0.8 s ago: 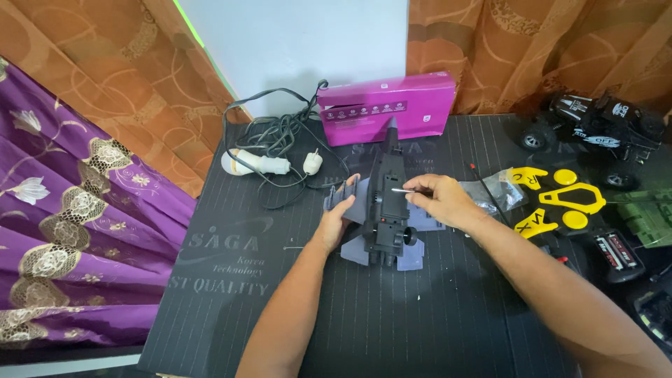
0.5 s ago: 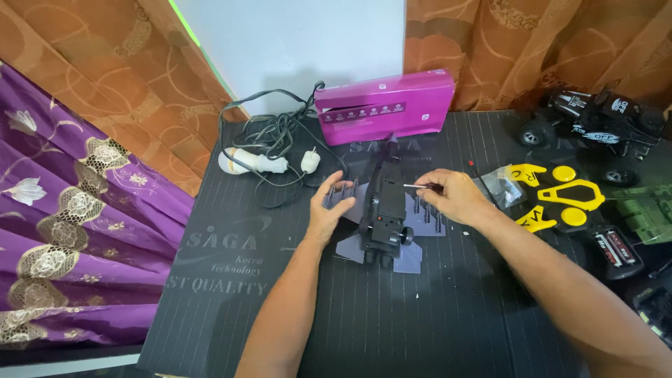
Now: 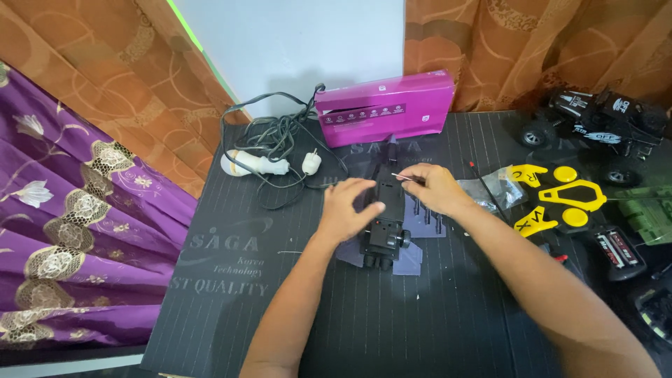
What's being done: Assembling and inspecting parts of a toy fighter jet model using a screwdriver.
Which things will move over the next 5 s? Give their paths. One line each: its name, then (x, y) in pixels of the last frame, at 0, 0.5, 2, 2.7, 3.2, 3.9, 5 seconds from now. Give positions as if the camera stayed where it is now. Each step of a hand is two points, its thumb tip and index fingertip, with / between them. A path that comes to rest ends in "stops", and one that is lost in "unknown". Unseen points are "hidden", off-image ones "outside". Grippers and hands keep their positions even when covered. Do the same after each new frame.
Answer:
small screwdriver: (413, 180) (415, 184) (409, 209) (409, 212) (406, 213) (405, 201) (397, 187)
left hand: (380, 208)/(370, 184) (392, 230)/(385, 176) (380, 227)/(384, 189) (372, 217)/(377, 199) (375, 218)/(377, 201) (382, 226)/(380, 189) (389, 234)/(378, 185)
right hand: (405, 186)/(400, 178) (415, 185)/(411, 180) (407, 219)/(405, 210) (402, 219)/(402, 202) (399, 223)/(402, 202) (402, 210)/(403, 196) (403, 192)/(403, 191)

